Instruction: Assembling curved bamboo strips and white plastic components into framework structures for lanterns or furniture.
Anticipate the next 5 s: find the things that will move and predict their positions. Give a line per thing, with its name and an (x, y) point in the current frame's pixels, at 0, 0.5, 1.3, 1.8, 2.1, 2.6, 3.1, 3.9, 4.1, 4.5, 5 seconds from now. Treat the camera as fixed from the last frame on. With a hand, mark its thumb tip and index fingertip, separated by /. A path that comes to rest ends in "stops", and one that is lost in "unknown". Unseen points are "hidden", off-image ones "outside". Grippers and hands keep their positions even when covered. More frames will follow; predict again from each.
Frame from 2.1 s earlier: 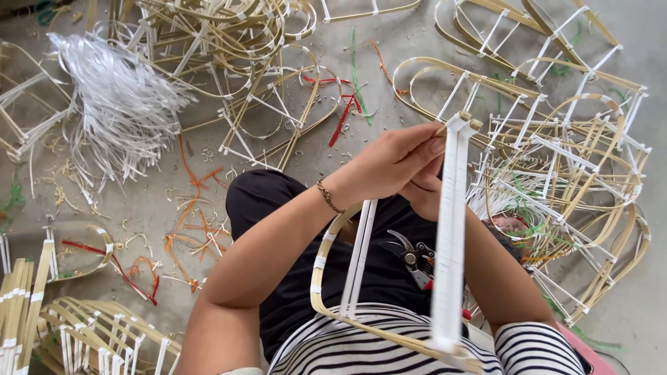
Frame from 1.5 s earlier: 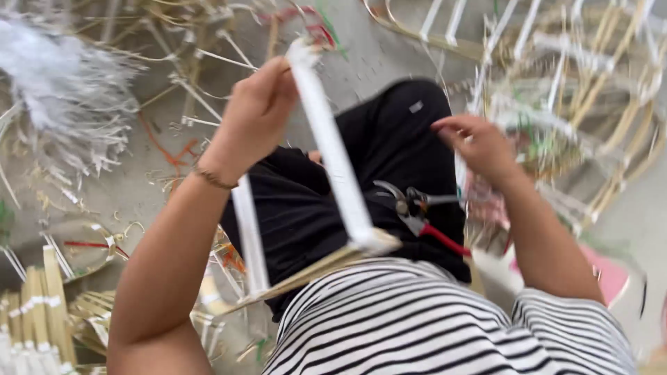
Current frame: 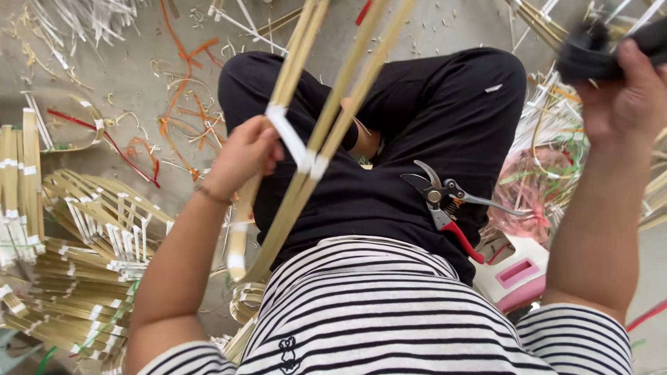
U-shaped bamboo frame bunch with white crossbars: (307, 135) (349, 102) (351, 100) (329, 93) (343, 71) (328, 49) (392, 50) (356, 10) (363, 25) (407, 37) (384, 30)
dark gray cloth: (602, 54) (358, 80) (349, 79) (380, 22) (394, 19) (361, 88) (344, 86) (388, 97) (377, 91) (356, 98) (352, 87)
left hand: (276, 132)/(281, 139) (341, 132)/(347, 131) (340, 136)/(343, 133) (327, 135)/(346, 136) (332, 139)/(342, 129) (327, 134)/(335, 121) (327, 141)/(339, 124) (265, 85)/(252, 60) (294, 106)/(273, 73) (330, 134)/(339, 117) (333, 144)/(345, 135)
right hand: (624, 55)/(619, 46) (372, 78)/(377, 62) (354, 65)/(373, 37) (354, 36)/(359, 29) (383, 20)/(383, 20) (358, 84)/(356, 93) (342, 80)/(347, 66) (388, 83)/(361, 84) (366, 93)/(361, 92) (342, 106)/(342, 99) (352, 86)/(364, 60)

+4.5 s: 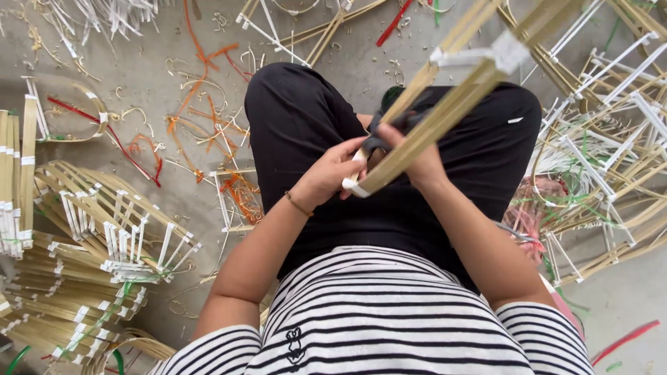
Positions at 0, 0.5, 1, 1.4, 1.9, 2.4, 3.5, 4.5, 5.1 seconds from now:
U-shaped bamboo frame bunch with white crossbars: (453, 78) (432, 69) (467, 101) (362, 103) (390, 117) (393, 124) (518, 72) (350, 75) (356, 58)
dark gray cloth: (394, 127) (393, 116) (509, 70) (458, 91) (467, 72) (462, 91) (602, 66) (385, 112) (386, 95)
left hand: (364, 159)/(371, 142) (366, 169)/(376, 161) (351, 180)/(367, 159) (361, 131)/(370, 134) (369, 151)/(379, 149) (368, 161)/(373, 160) (363, 139)/(364, 105) (365, 136)/(366, 145) (365, 139)/(368, 132)
right hand: (379, 133)/(379, 126) (391, 116)/(405, 92) (475, 66)/(462, 59) (442, 85)/(428, 69) (420, 76)/(420, 77) (424, 82)/(429, 69) (578, 46)/(586, 44) (372, 115)/(375, 99) (362, 109)/(374, 92)

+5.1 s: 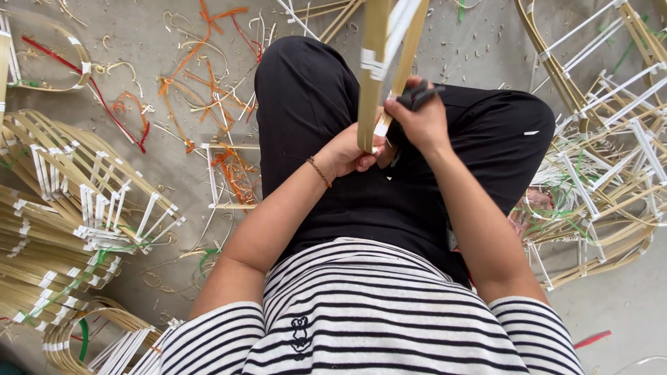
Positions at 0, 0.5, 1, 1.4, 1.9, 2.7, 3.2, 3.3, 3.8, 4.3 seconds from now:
U-shaped bamboo frame bunch with white crossbars: (388, 52) (334, 52) (355, 49) hidden hidden hidden hidden hidden hidden hidden
U-shaped bamboo frame bunch with white crossbars: hidden hidden hidden hidden hidden outside (497, 119) (493, 118) (486, 132) (462, 154)
dark gray cloth: (419, 97) (430, 93) (485, 117) (621, 249) (562, 247) stops
left hand: (383, 137)/(387, 131) (380, 132)/(390, 130) (377, 136)/(379, 130) outside (295, 56)/(286, 28) (530, 127)/(610, 60) (436, 61)/(438, 25) (427, 61)/(431, 24) (397, 125)/(412, 94) (398, 91)/(415, 40)
right hand: (385, 106)/(399, 91) (401, 93)/(411, 91) (434, 116)/(461, 88) (536, 226)/(557, 226) (514, 187)/(536, 183) outside (576, 192)/(597, 135) (518, 192)/(531, 137) (597, 153)/(602, 104) (563, 173)/(567, 122)

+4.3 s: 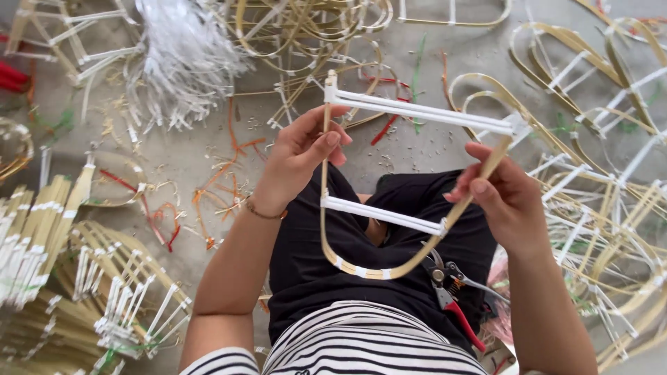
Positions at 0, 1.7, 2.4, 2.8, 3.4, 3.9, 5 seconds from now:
U-shaped bamboo frame bunch with white crossbars: (396, 177) (465, 165) (479, 179) (364, 100) hidden hidden hidden
left hand: (336, 136)/(345, 110) (376, 195)/(374, 161) (381, 217)/(384, 172) (307, 59)/(314, 59) (303, 123)/(295, 123) (308, 119)/(294, 115) (309, 103)/(294, 99)
right hand: (476, 183)/(470, 149) (605, 152)/(587, 148) (561, 144)/(554, 129) (533, 175)/(518, 163) (497, 216)/(502, 212) (526, 350)/(560, 370) (503, 367)/(505, 369)

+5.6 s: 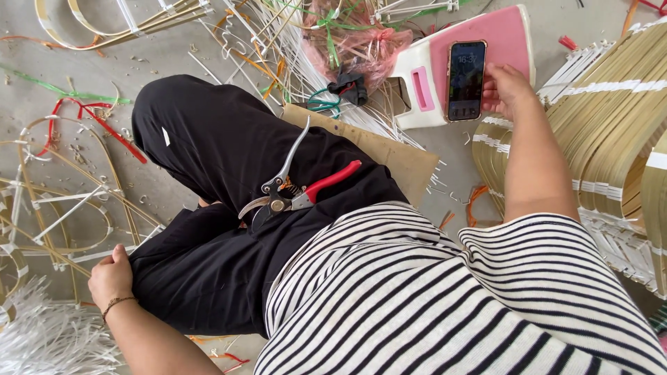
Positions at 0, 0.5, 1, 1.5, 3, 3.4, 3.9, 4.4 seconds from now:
U-shaped bamboo frame bunch with white crossbars: hidden hidden hidden hidden outside (84, 186) (77, 289) (109, 274)
left hand: (120, 246)/(118, 257) (125, 246)/(121, 256) (121, 248)/(117, 260) (120, 254)/(116, 265) (161, 262)/(138, 260) (97, 215)/(3, 219) (63, 345)/(61, 318) (84, 342)/(88, 312)
right hand: (486, 66)/(486, 74) (491, 75)/(499, 75) (479, 89)/(480, 86) (471, 88)/(475, 88) (198, 14)/(204, 2) (149, 166)/(125, 137) (87, 257)/(49, 204) (97, 234)/(96, 211)

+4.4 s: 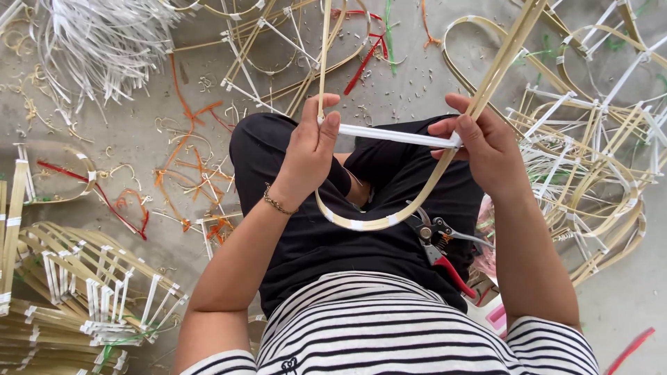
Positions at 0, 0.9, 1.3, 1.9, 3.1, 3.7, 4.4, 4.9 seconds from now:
U-shaped bamboo frame bunch with white crossbars: (401, 120) (372, 132) (366, 134) (396, 115) (465, 140) (456, 123) (508, 194) (488, 154)
left hand: (336, 113)/(334, 101) (289, 107)/(303, 86) (284, 108)/(301, 90) (323, 154)/(335, 138) (351, 192)/(352, 150) (343, 148)/(354, 128) (411, 172)/(423, 158) (462, 182)/(473, 176)
right hand: (465, 116)/(451, 100) (423, 178)/(415, 156) (417, 197)/(412, 166) (462, 159)/(468, 127) (464, 133)/(462, 111) (495, 128)/(485, 119) (484, 205)/(483, 201) (474, 222)/(476, 219)

